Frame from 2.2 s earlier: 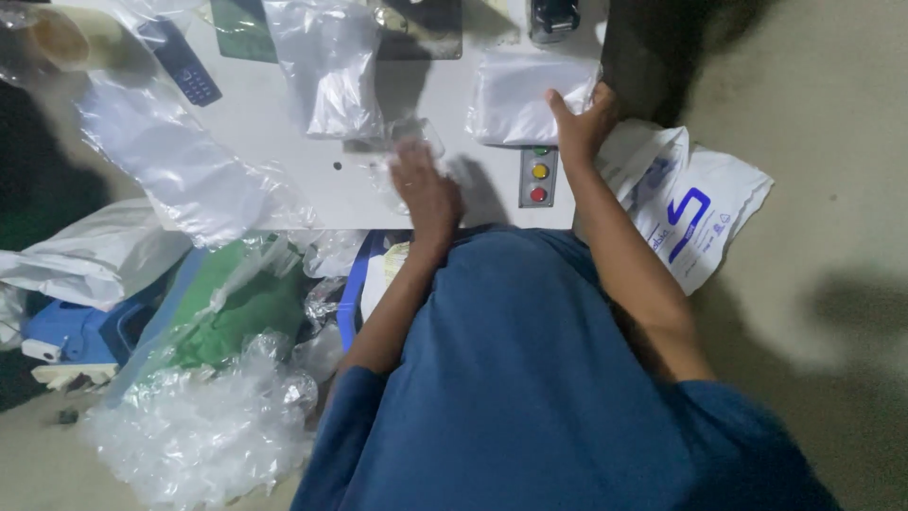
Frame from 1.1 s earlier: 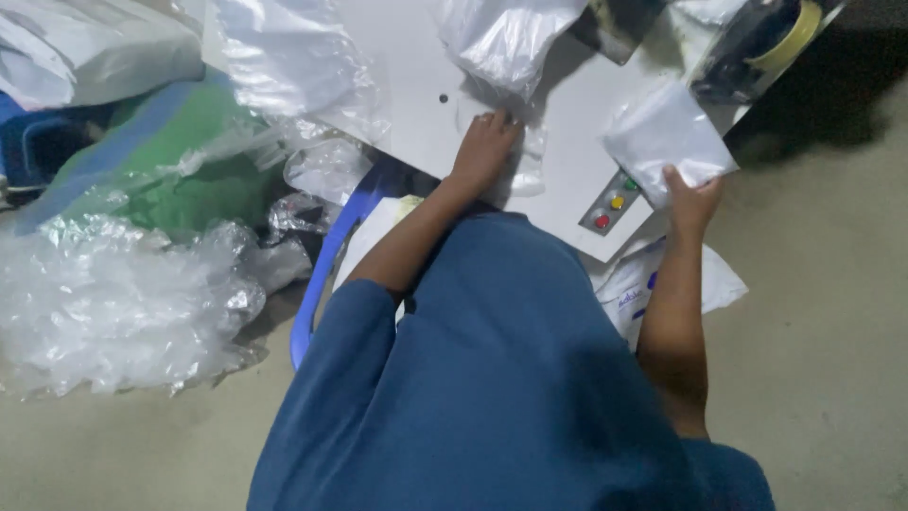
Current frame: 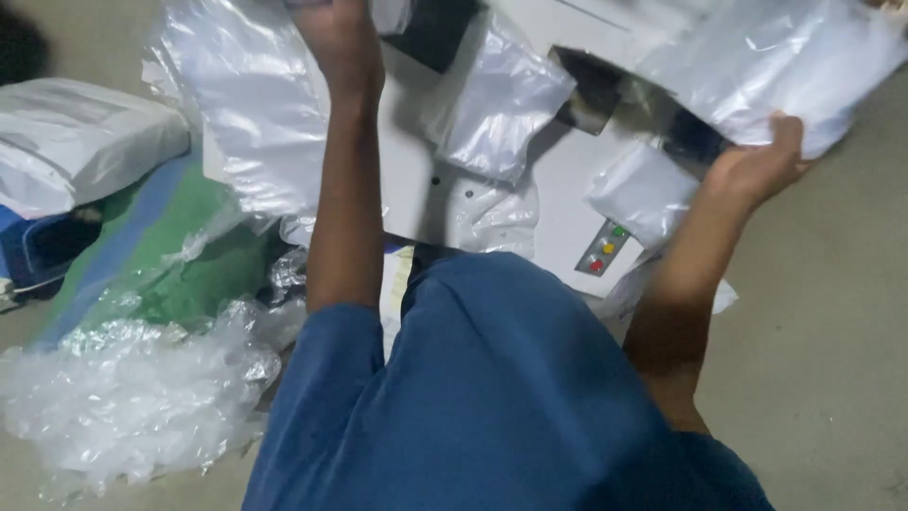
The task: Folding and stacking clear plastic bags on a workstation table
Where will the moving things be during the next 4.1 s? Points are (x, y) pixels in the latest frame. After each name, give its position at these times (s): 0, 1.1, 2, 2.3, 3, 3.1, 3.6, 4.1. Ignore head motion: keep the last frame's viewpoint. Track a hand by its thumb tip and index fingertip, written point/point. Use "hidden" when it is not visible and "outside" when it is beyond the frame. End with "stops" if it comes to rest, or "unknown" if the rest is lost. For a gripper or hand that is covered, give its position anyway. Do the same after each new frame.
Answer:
stack of clear plastic bags: (780, 71) (628, 337) (540, 257) (493, 257) (556, 245) (563, 244) (509, 265) (523, 279)
stack of clear plastic bags: (362, 14) (541, 245) (488, 259) stops
clear plastic sleeve: hidden hidden hidden hidden (315, 189) (323, 185) (398, 218) (498, 241)
left hand: outside (524, 271)/(502, 228) (513, 271)/(460, 225) (480, 256)/(487, 248) (360, 188)/(335, 187) (348, 195)/(348, 196) (473, 246)/(465, 251) (522, 246)/(518, 248)
right hand: (776, 118)/(789, 125) (648, 375)/(671, 381) (546, 276)/(553, 247) (539, 286)/(546, 234) (542, 269)/(562, 233) (547, 267)/(569, 232) (507, 286)/(511, 255) (542, 281)/(519, 259)

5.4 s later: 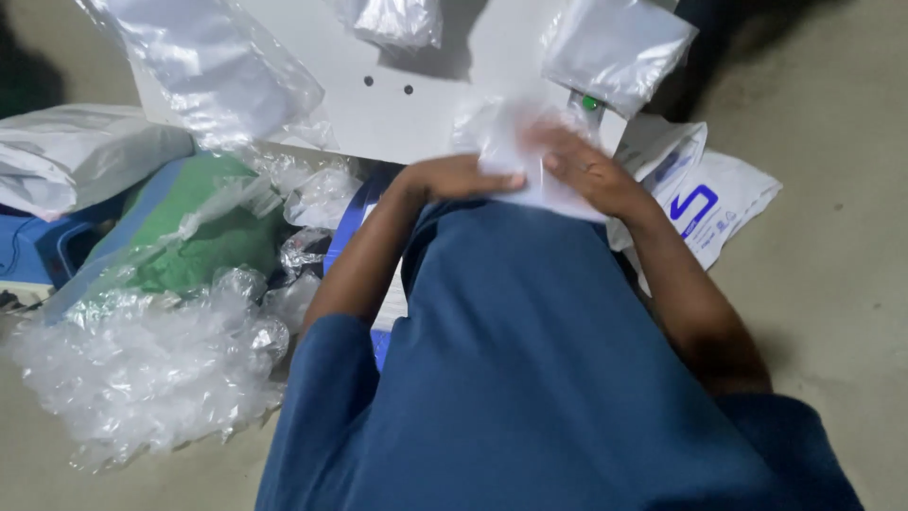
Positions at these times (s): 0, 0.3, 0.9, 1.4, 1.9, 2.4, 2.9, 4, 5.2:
stack of clear plastic bags: (539, 168) (512, 166) (523, 86) (538, 77) (504, 119) (477, 123) (507, 94) (522, 99) (507, 104)
stack of clear plastic bags: (525, 142) (506, 146) (508, 118) (492, 124) (502, 121) (472, 125) (484, 116) (513, 115) (508, 106)
clear plastic sleeve: hidden hidden hidden hidden hidden hidden (237, 74) (424, 117) (499, 104)
left hand: (534, 185)/(525, 177) (490, 174)/(464, 150) (483, 92)/(487, 81) (463, 135)/(457, 121) (479, 139)/(475, 97) (452, 131)/(436, 96) (284, 89)/(284, 95) (477, 112)/(477, 106) (596, 151)/(594, 147)
right hand: (542, 159)/(529, 137) (580, 133)/(521, 148) (528, 118)/(539, 94) (548, 106)/(552, 93) (511, 128)/(555, 96) (472, 137)/(495, 101) (512, 102)/(542, 71) (522, 128)/(525, 118) (544, 111)/(531, 110)

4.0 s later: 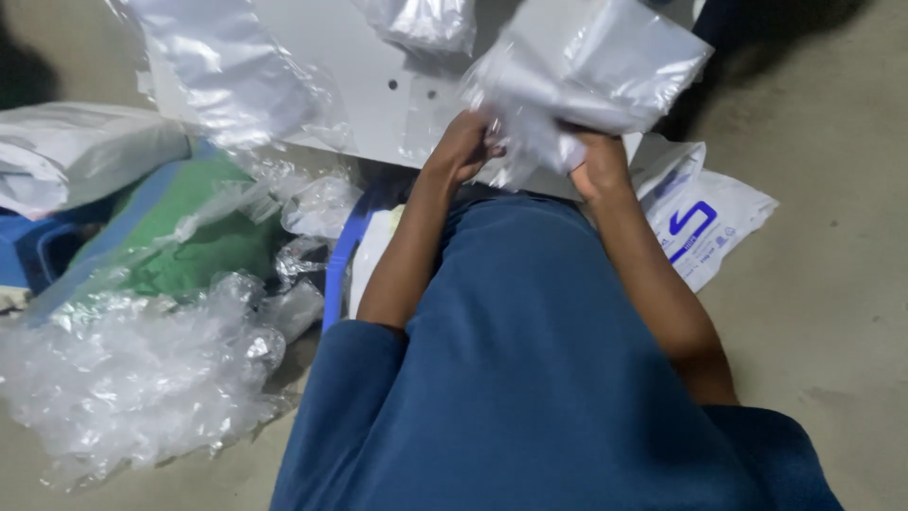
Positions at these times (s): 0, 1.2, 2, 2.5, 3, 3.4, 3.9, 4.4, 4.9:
stack of clear plastic bags: (546, 106) (537, 110) (533, 91) (510, 116) (501, 146) (512, 131) (527, 68) (510, 91) (505, 34)
stack of clear plastic bags: (539, 121) (526, 109) (531, 97) (508, 122) (499, 150) (508, 137) (520, 78) (503, 102) (502, 57)
clear plastic sleeve: (447, 121) (532, 109) (534, 90) (511, 114) (501, 145) (513, 130) (529, 65) (512, 88) (505, 30)
left hand: (501, 118)/(500, 112) (631, 155)/(628, 152) (512, 92)/(524, 71) (495, 95)/(496, 85) (494, 111)/(492, 104) (511, 107)/(496, 100) (508, 90)/(514, 86) (537, 109)/(550, 103) outside
right hand: (544, 135)/(548, 126) (565, 120)/(552, 118) (502, 166)/(510, 135) (485, 142)/(499, 100) (509, 121)/(514, 110) (536, 100)/(541, 78) outside/(710, 5) (552, 99)/(572, 120) (525, 16)/(528, 3)

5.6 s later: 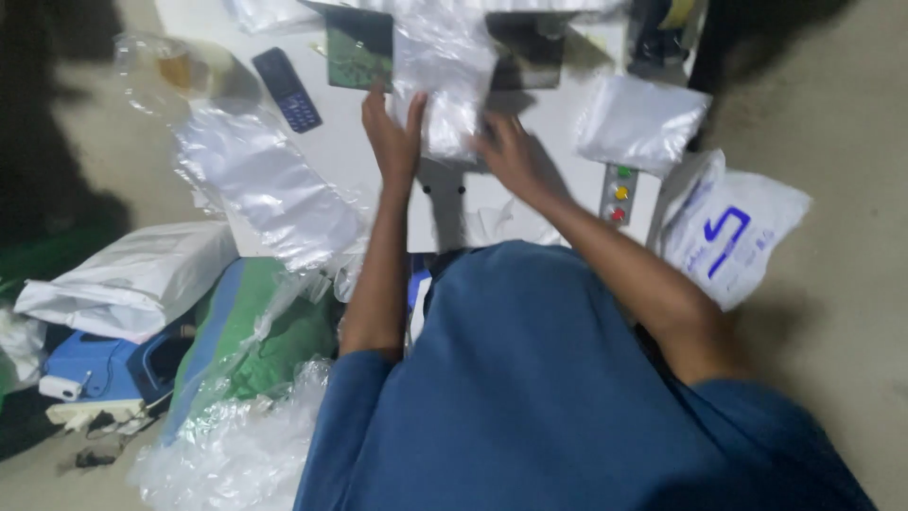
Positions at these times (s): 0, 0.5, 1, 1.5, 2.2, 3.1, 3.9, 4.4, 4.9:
folded stack of clear plastic bags: (643, 124) (643, 124) (653, 116) (648, 131) (614, 185) (574, 184) (524, 214) (625, 192) (649, 196)
stack of clear plastic bags: (444, 92) (444, 112) stops
clear plastic sleeve: hidden hidden hidden hidden hidden (324, 211) (422, 198) (527, 187) (565, 187)
left hand: (422, 104)/(385, 88) (500, 216)/(465, 189) (535, 120)/(538, 93) (609, 159)/(622, 120) (590, 231)/(610, 216) (321, 211)/(334, 226) (483, 180)/(476, 188) (594, 166)/(587, 165) (667, 179)/(659, 163)
right hand: (476, 147)/(491, 134) (530, 179)/(550, 152) (597, 140)/(615, 130) (643, 120)/(673, 121) (637, 178)/(627, 177) (579, 190)/(572, 186) (544, 216)/(552, 218) (619, 199)/(628, 186) (640, 193)/(640, 184)

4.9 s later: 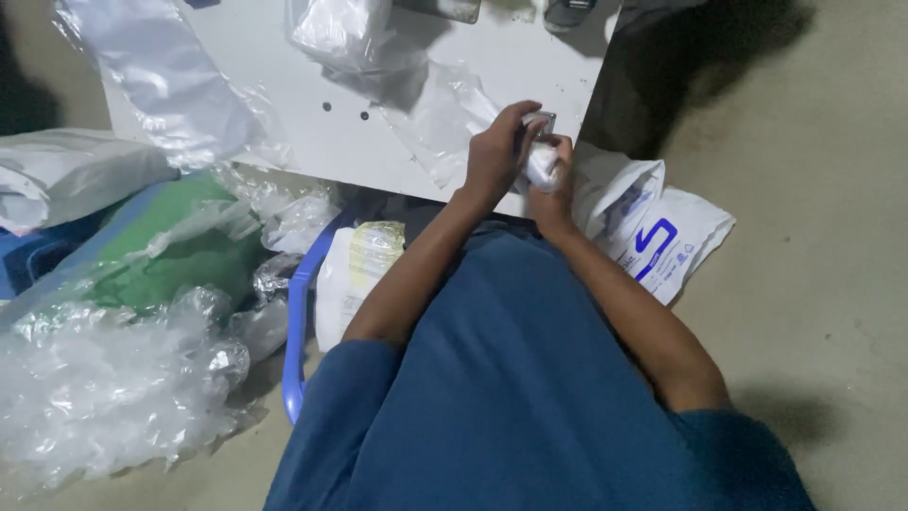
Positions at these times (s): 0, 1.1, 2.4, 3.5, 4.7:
folded stack of clear plastic bags: (541, 156) (484, 87) (549, 87) stops
stack of clear plastic bags: hidden hidden outside (489, 183) (441, 104)
stack of clear plastic bags: hidden hidden outside (437, 69) (437, 69)
clear plastic sleeve: (454, 125) (476, 84) (555, 93) stops
left hand: (541, 121)/(535, 103) (522, 157)/(525, 139) outside (446, 214)/(435, 242) (297, 106)/(310, 102)
right hand: (538, 157)/(540, 148) (538, 152)/(530, 149) outside (498, 187)/(506, 144) (401, 128)/(417, 100)

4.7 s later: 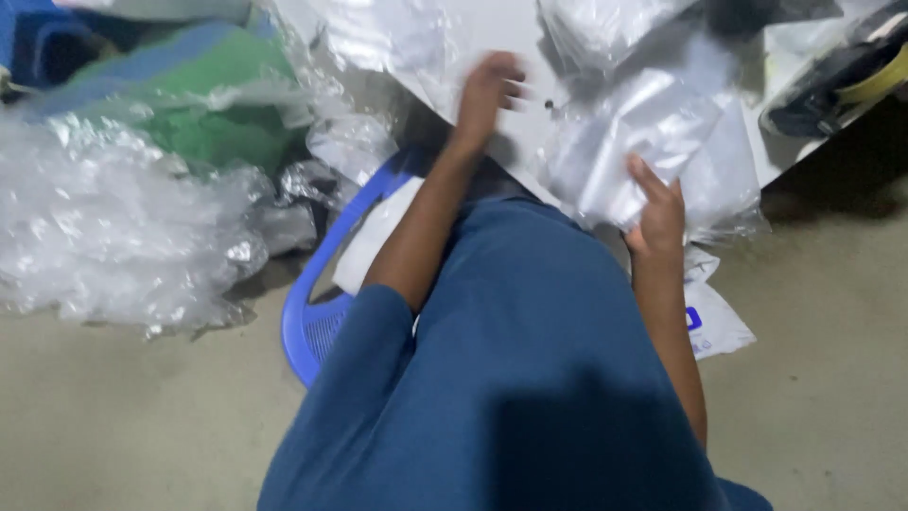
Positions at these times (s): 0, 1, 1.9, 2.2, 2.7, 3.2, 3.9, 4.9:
stack of clear plastic bags: (650, 145) (667, 142) (606, 159) (628, 194) (634, 172) (606, 183) (597, 188) (629, 193)
stack of clear plastic bags: (582, 149) (582, 149) (582, 149) (582, 149) (582, 149) (582, 149) (633, 131) (638, 189)
clear plastic sleeve: hidden outside (589, 79) (639, 147) (637, 171) (606, 183) hidden hidden
left hand: (505, 64)/(518, 67) (442, 15)/(434, 14) (611, 102)/(608, 113) (642, 182)/(646, 173) (693, 224)/(698, 222) outside (631, 118)/(597, 99) (626, 185)/(594, 136)
right hand: (627, 157)/(640, 132) (651, 137)/(679, 125) (608, 172)/(625, 145) (646, 181)/(650, 168) (659, 201)/(655, 193) (660, 215)/(657, 208) (650, 155)/(656, 160) (729, 185)/(658, 143)

